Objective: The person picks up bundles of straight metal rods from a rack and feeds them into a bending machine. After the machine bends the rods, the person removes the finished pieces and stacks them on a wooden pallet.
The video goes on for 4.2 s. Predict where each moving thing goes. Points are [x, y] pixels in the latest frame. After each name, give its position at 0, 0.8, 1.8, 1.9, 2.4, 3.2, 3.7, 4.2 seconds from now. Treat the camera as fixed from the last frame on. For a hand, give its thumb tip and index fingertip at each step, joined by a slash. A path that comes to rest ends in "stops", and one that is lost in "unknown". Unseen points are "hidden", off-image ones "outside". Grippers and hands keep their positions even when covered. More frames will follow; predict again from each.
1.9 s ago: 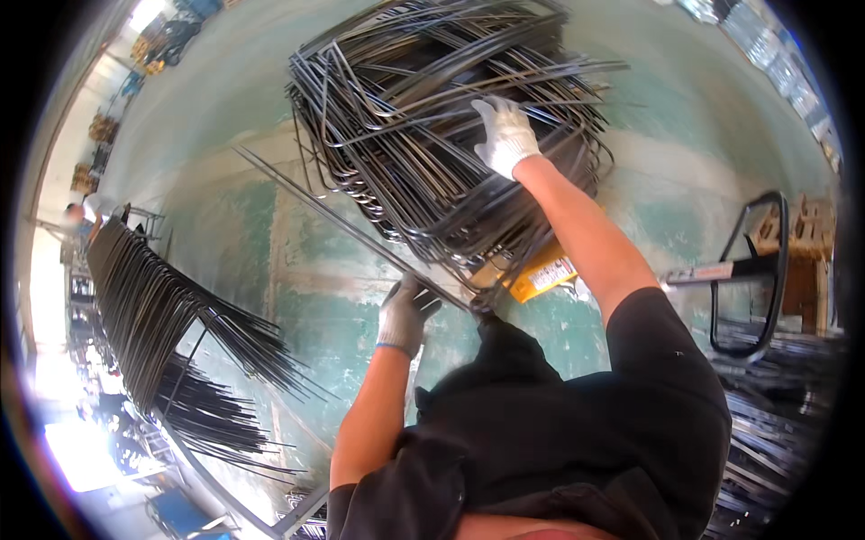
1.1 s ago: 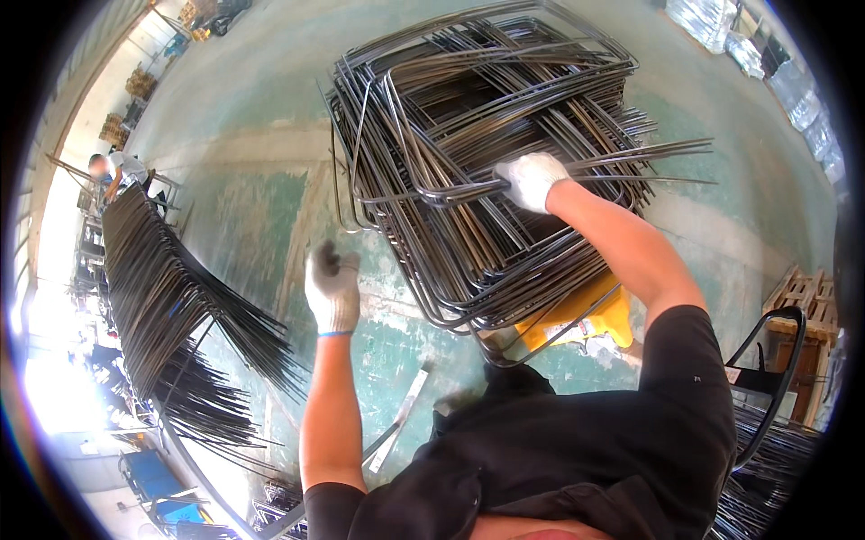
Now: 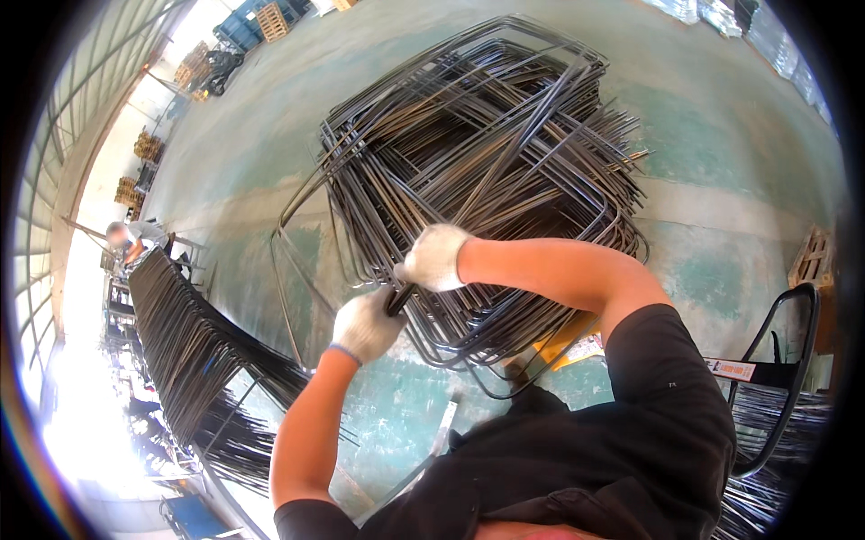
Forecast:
small bundle of U-shaped bent metal rods: [419, 273] [284, 522] [260, 480] [263, 489] [224, 404] [232, 415] stops
bundle of U-shaped bent metal rods: [459, 351] [459, 351] [459, 351] [459, 351] [459, 351] [459, 351] [459, 351] [489, 383]
left hand: [399, 317]/[390, 305] outside outside/[287, 539] [297, 539]/[286, 539] outside outside [323, 518]/[317, 513] [404, 390]/[416, 384]
right hand: [423, 274]/[419, 272] [263, 519]/[265, 510] [318, 473]/[322, 466] [310, 483]/[309, 474] [270, 401]/[274, 399] [464, 396]/[438, 370] [536, 310]/[510, 266] [539, 337]/[543, 332]

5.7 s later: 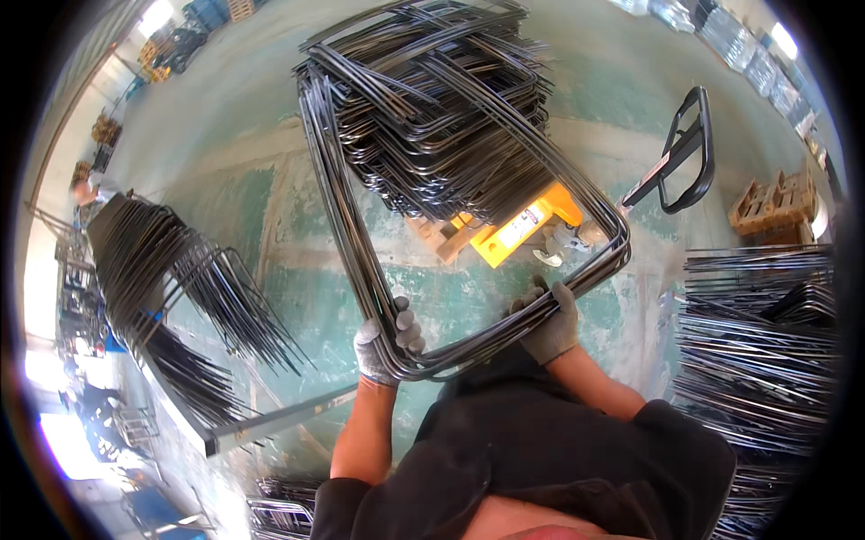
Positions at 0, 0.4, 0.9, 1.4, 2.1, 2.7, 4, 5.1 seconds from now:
bundle of U-shaped bent metal rods: [466, 354] [484, 436] [465, 507] [294, 533] [211, 400] [215, 313] hidden hidden
large bundle of U-shaped bent metal rods: hidden hidden hidden hidden hidden [334, 20] [323, 52] [365, 5]
left hand: [373, 323]/[402, 301] [398, 434]/[410, 400] outside/[438, 524] outside/[355, 529] [174, 450]/[171, 447] [185, 335]/[184, 332] [249, 158]/[250, 156] [257, 88]/[260, 90]
right hand: [556, 282]/[539, 279] [537, 381]/[535, 375] outside/[356, 527] [290, 504]/[283, 486] [216, 321]/[229, 328] [235, 274]/[238, 293] [362, 89]/[377, 75] [367, 30]/[386, 30]

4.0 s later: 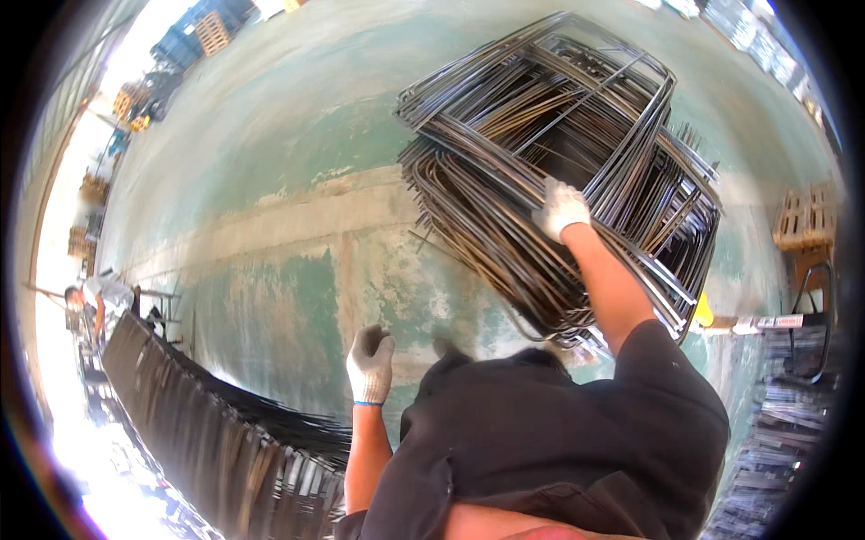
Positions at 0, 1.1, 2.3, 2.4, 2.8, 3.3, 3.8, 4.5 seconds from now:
large bundle of U-shaped bent metal rods: [493, 155] [488, 45] [520, 27] [528, 34] [536, 52] [532, 25] [522, 2] outside
left hand: [386, 339]/[379, 329] [310, 171]/[313, 171] [480, 72]/[482, 77] [494, 80]/[494, 85] [526, 100]/[525, 105] [519, 64]/[519, 68] [555, 35]/[556, 48] [586, 33]/[583, 36]
right hand: [539, 210]/[552, 185] [478, 80]/[513, 86] [471, 111]/[489, 114] [467, 114]/[487, 116] [462, 109]/[480, 107] [461, 109]/[478, 110] [474, 96]/[485, 98] [492, 67]/[506, 69]

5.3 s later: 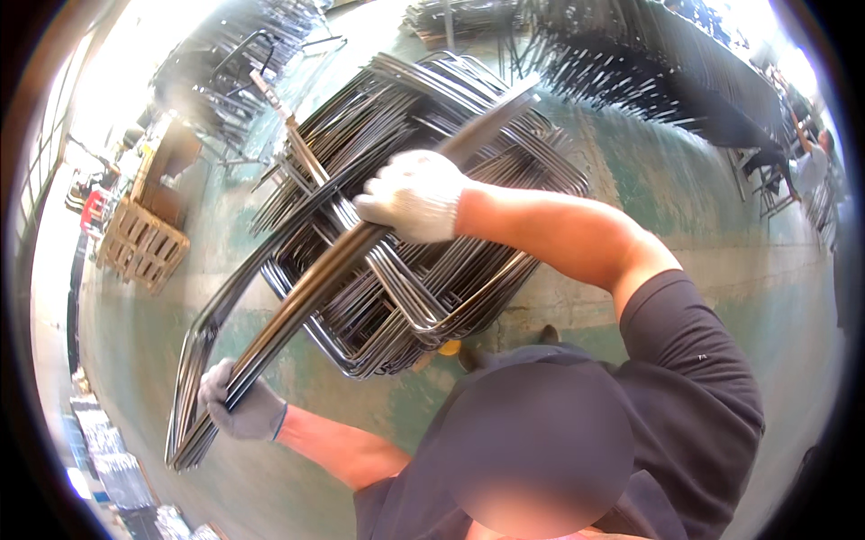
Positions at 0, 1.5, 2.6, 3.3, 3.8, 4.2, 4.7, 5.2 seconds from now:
large bundle of U-shaped bent metal rods: [318, 281] [729, 30] [528, 19] outside outside outside outside outside
right hand: [389, 218]/[381, 210] [742, 77]/[745, 72] [561, 105]/[561, 104] [479, 36]/[469, 34] [532, 31]/[541, 36] outside [492, 2]/[501, 5] outside

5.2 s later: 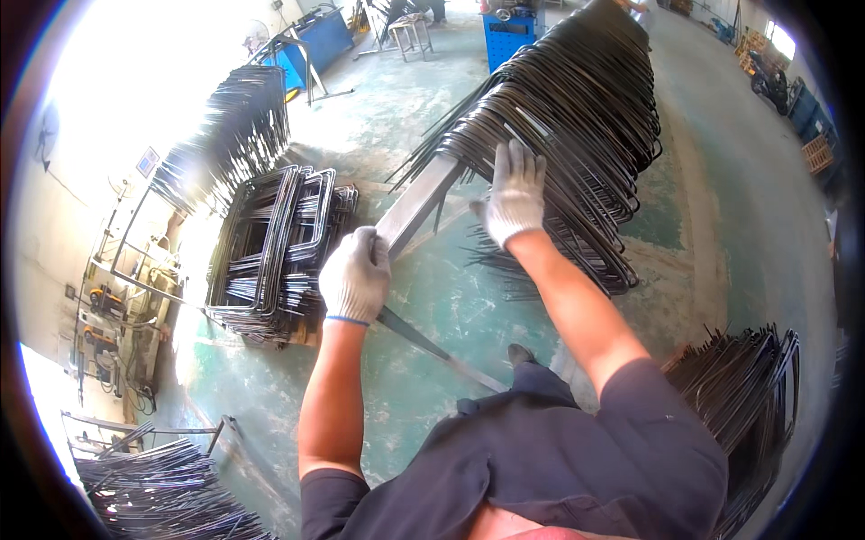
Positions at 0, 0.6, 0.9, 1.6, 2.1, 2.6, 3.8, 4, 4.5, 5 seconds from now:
large bundle of U-shaped bent metal rods: [503, 151] [513, 91] [513, 91] hidden hidden hidden hidden hidden hidden hidden
left hand: [379, 244]/[371, 239] [360, 267]/[354, 268] [374, 264]/[365, 258] [327, 426]/[330, 424] [250, 429]/[254, 429] [185, 391]/[188, 392] [147, 420]/[147, 424] [141, 398]/[142, 400] [122, 406]/[121, 408] [127, 439]/[127, 440]
right hand: [492, 188]/[513, 144] [545, 105]/[546, 81] [571, 125]/[586, 99] [463, 350]/[468, 346] [311, 345]/[314, 338] [259, 334]/[262, 331] [177, 349]/[178, 349] [182, 337]/[185, 336] [166, 355]/[168, 353] [130, 423]/[132, 424]

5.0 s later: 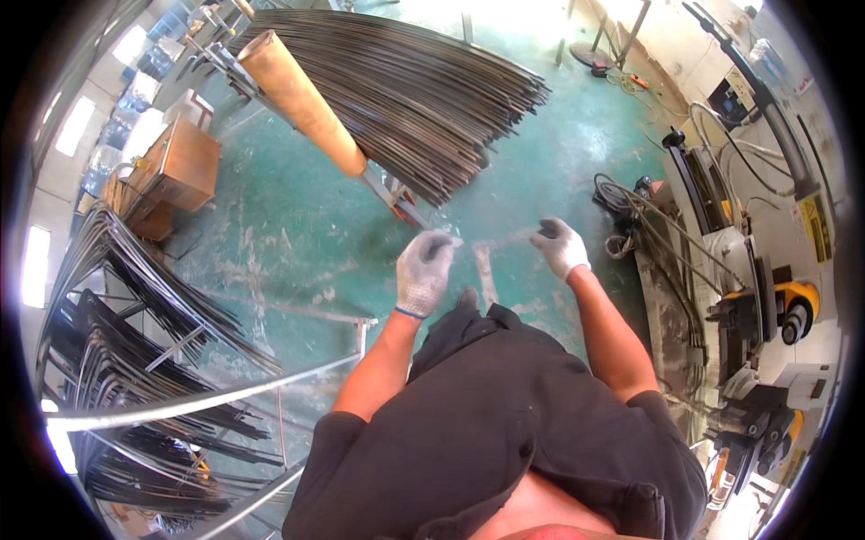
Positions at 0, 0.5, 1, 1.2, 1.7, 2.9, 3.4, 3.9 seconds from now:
bundle of straight metal rods: hidden hidden [379, 124] [381, 122] [385, 120] [392, 116] [467, 162] [551, 267]
left hand: [448, 248]/[449, 242] [404, 261]/[404, 259] [429, 227]/[428, 225] [440, 207]/[439, 202] [425, 218]/[423, 216] [433, 211]/[433, 208] [417, 150]/[430, 153] [448, 146]/[450, 150]
right hand: [536, 237]/[545, 223] [422, 171]/[442, 143] [424, 182]/[442, 165] [431, 175]/[446, 171] [443, 160]/[455, 158] [449, 136]/[445, 151] [602, 302]/[612, 300] [635, 371]/[638, 375]

